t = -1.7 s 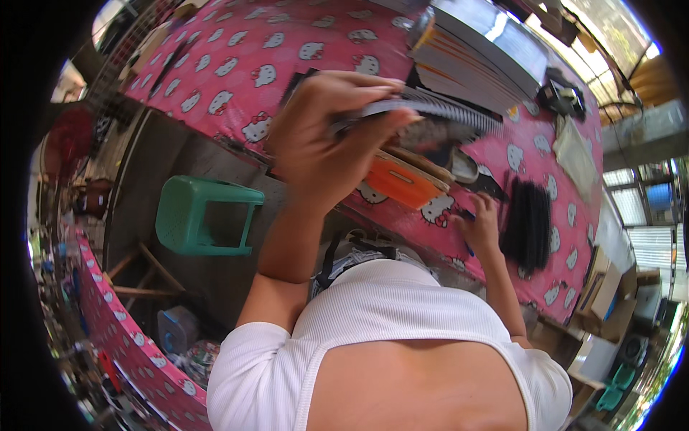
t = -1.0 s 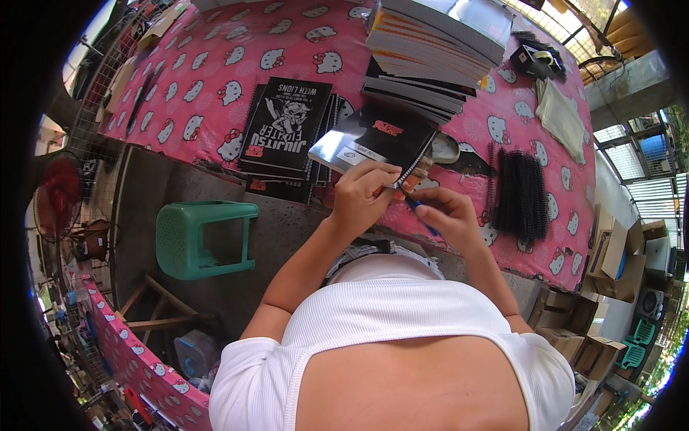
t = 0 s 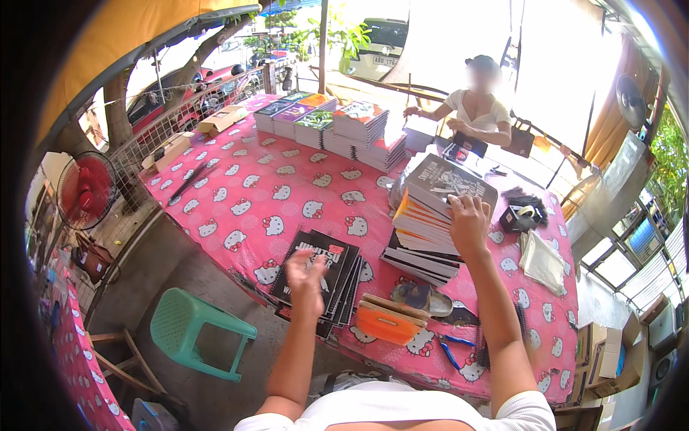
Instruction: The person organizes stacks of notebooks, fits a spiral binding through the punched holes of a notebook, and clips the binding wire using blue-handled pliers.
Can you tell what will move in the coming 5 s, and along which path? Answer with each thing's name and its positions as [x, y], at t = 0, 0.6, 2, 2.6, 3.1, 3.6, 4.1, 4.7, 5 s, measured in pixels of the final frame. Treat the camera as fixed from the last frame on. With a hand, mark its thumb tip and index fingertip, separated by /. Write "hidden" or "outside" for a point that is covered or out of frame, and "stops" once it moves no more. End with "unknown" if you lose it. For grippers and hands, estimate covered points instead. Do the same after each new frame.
black Jiujitsu notebook: [450, 189] [422, 297] [365, 308] [365, 308] [384, 294] [372, 286] [380, 293] [400, 307] [394, 310]
left hand: [318, 259]/[306, 249] [388, 295]/[389, 281] [474, 384]/[449, 377] [471, 315]/[463, 277] [433, 317]/[423, 310] [432, 311]/[419, 302] [429, 317]/[424, 305] [421, 317]/[418, 311] [419, 319]/[416, 313]
right hand: [451, 208]/[451, 197] [441, 319]/[443, 311] [475, 306]/[480, 303] [479, 296]/[481, 290] [440, 315]/[436, 303] [433, 319]/[428, 305] [437, 315]/[438, 304] [432, 323]/[440, 312] [428, 322]/[436, 309]

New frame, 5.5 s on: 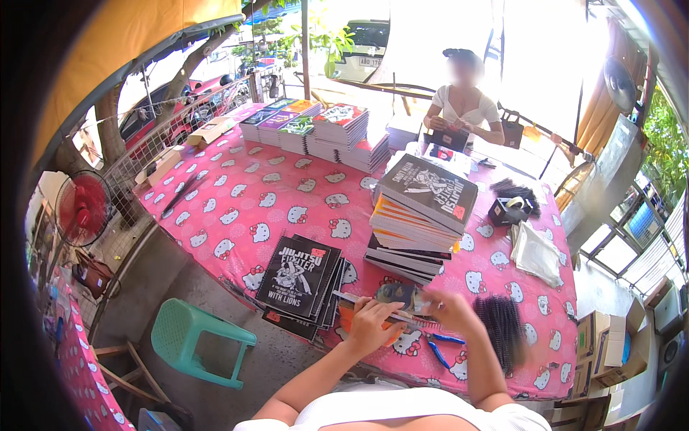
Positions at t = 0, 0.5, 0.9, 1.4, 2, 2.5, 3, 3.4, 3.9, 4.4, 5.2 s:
blue-handled pliers: [438, 346] [438, 346] [438, 346] [438, 346] [438, 346] [438, 346] [442, 345] [400, 345] [427, 334] [456, 350] [456, 350]
black Jiujitsu notebook: [382, 311] [385, 306] [390, 309] [392, 308] [388, 302] [390, 308] [358, 300] [367, 299] [368, 283] [295, 285] hidden
stack of bound black notebooks: [300, 288] [300, 288] [300, 288] [300, 288] [300, 288] [300, 288] [300, 288] [300, 288] [300, 288] [300, 288] [318, 286]
worn rubber-soled shoe: [405, 295] [447, 278] [420, 298] [401, 285] [380, 275] [403, 292] stops
black spiral coil: [436, 323] [434, 318] [427, 320] [414, 307] [389, 298] [392, 303] hidden hidden hidden hidden hidden
left hand: [403, 322]/[401, 310] [411, 316]/[400, 302] [408, 318]/[394, 308] [373, 302]/[363, 287] [355, 284]/[349, 273] [358, 286]/[355, 281] [382, 337]/[382, 329] [382, 329]/[382, 320] [355, 285]/[344, 281] [321, 230]/[314, 217] [305, 262]/[299, 257]
right hand: [421, 312]/[422, 298] [444, 291]/[446, 282] [431, 312]/[426, 293] [412, 300]/[408, 280] [399, 285]/[393, 269] [426, 319]/[432, 304] [434, 352]/[446, 338] [397, 354]/[408, 334] [417, 343]/[427, 327] [404, 324]/[412, 301] [321, 272]/[367, 269]

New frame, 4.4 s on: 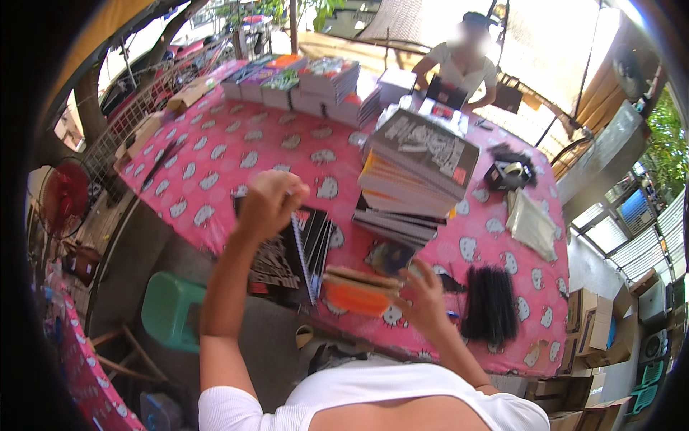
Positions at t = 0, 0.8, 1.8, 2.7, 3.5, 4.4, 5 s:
stack of bound black notebooks: [296, 256] [298, 250] [280, 259] [228, 246] [226, 246] [231, 245] [246, 259]
left hand: [305, 194]/[297, 180] [290, 227]/[283, 220] [288, 235]/[292, 238] [228, 241]/[273, 218] [234, 247]/[281, 234] stops
right hand: [396, 295]/[405, 271] [306, 237]/[355, 233] [311, 253]/[320, 274] [220, 274]/[262, 307] [220, 258]/[238, 294] [172, 248]/[206, 269] [234, 282]/[272, 303]

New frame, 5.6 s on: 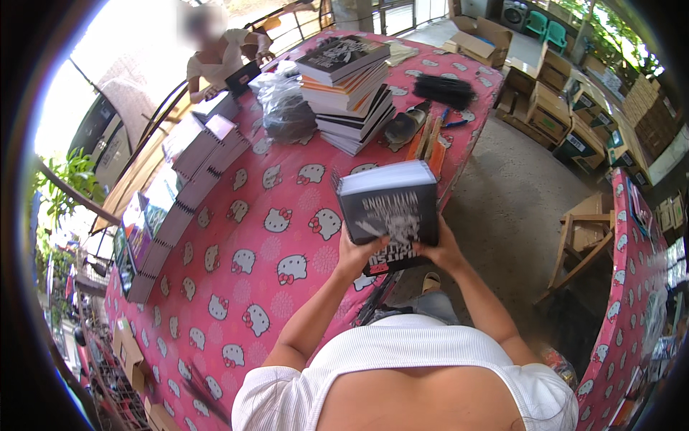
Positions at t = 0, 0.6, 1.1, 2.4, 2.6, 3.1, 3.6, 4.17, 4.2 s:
stack of bound black notebooks: [390, 213] [347, 229] [335, 249] [364, 207] stops
black Jiujitsu notebook: [342, 55] [342, 55] hidden [432, 114] [430, 106] [428, 138] [430, 130] [424, 138] [424, 138]
orange and wood book holder: [428, 147] [428, 147] [432, 149] [457, 129] stops
black spiral coil: hidden hidden hidden hidden hidden hidden [422, 100] [439, 101] [439, 101]
left hand: [388, 239]/[372, 215] [342, 229]/[346, 234] [341, 241]/[327, 255] [416, 138]/[401, 136] [427, 125]/[412, 121] [419, 178]/[387, 187] [431, 119]/[416, 100] [435, 118]/[428, 120] [435, 118]/[428, 120]
right hand: [413, 245]/[422, 210] [391, 184]/[386, 160] [439, 131]/[429, 114] [442, 116]/[430, 101] [431, 114]/[423, 106] [442, 154]/[424, 120] [419, 102]/[410, 97] [436, 112]/[430, 110] [436, 112]/[430, 110]

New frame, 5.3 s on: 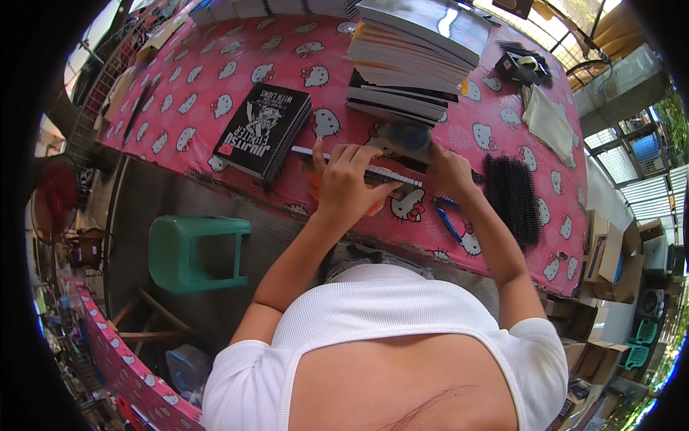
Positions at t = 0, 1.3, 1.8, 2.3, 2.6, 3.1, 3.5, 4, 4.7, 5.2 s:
blue-handled pliers: [446, 217] [446, 217] [446, 217] [442, 211] [412, 215] [385, 225] [441, 201] [444, 210] stops
black Jiujitsu notebook: [357, 168] [363, 162] [366, 164] [298, 133] [326, 156] [320, 159] [266, 123] [259, 124] stops
black Jiujitsu notebook: [427, 24] [427, 24] [427, 24] [427, 24] [427, 24] [427, 24] [427, 24] [409, 9] [375, 93] [400, 108]
worn rubber-soled shoe: [405, 141] [349, 131] [349, 132] [390, 146] [390, 146] [390, 146] [390, 146] [390, 146] [390, 146] hidden
black spiral coil: [436, 187] [368, 156] [364, 156] [309, 129] hidden hidden hidden hidden hidden hidden
left hand: [396, 178]/[382, 164] [329, 154]/[308, 128] [307, 155]/[305, 136] [304, 188]/[290, 180] [357, 194]/[355, 183] [345, 187]/[343, 186] [216, 128]/[211, 136] [214, 143]/[214, 139] [341, 97]/[339, 87] [363, 102]/[354, 79]
right hand: [425, 170]/[437, 155] [380, 142]/[368, 117] [376, 140]/[376, 114] [441, 218]/[450, 196] [407, 229]/[413, 199] [397, 210]/[389, 204] [433, 194]/[442, 181] [417, 33]/[428, 19] [430, 108]/[459, 87] [446, 132]/[448, 123]

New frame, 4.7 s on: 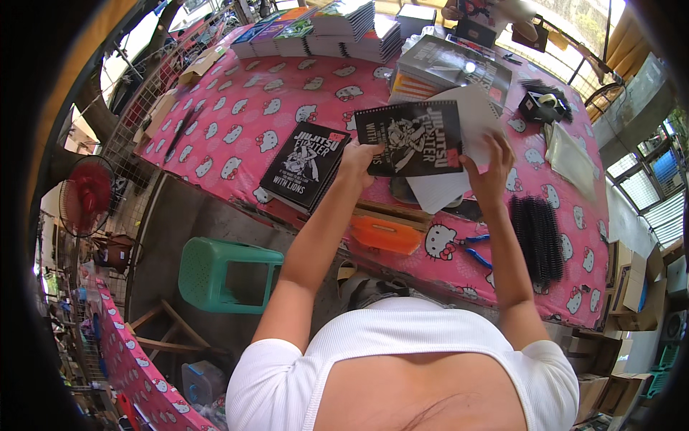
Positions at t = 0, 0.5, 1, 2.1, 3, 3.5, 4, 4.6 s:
black Jiujitsu notebook: [415, 140] [436, 153] [430, 133] [383, 222] [391, 241] [408, 202] [401, 213] [401, 209]
left hand: [385, 143]/[382, 133] [404, 148]/[396, 126] [378, 155]/[369, 138] [355, 235]/[334, 216] [370, 241]/[359, 231] [387, 204]/[376, 191] [385, 206]/[352, 182] [378, 192]/[342, 171]
right hand: [464, 154]/[488, 135] [477, 175]/[479, 167] [497, 177]/[509, 161] [425, 225]/[429, 201] [414, 231]/[421, 200] [423, 226]/[435, 192] [429, 233]/[459, 207] [515, 212]/[522, 212]

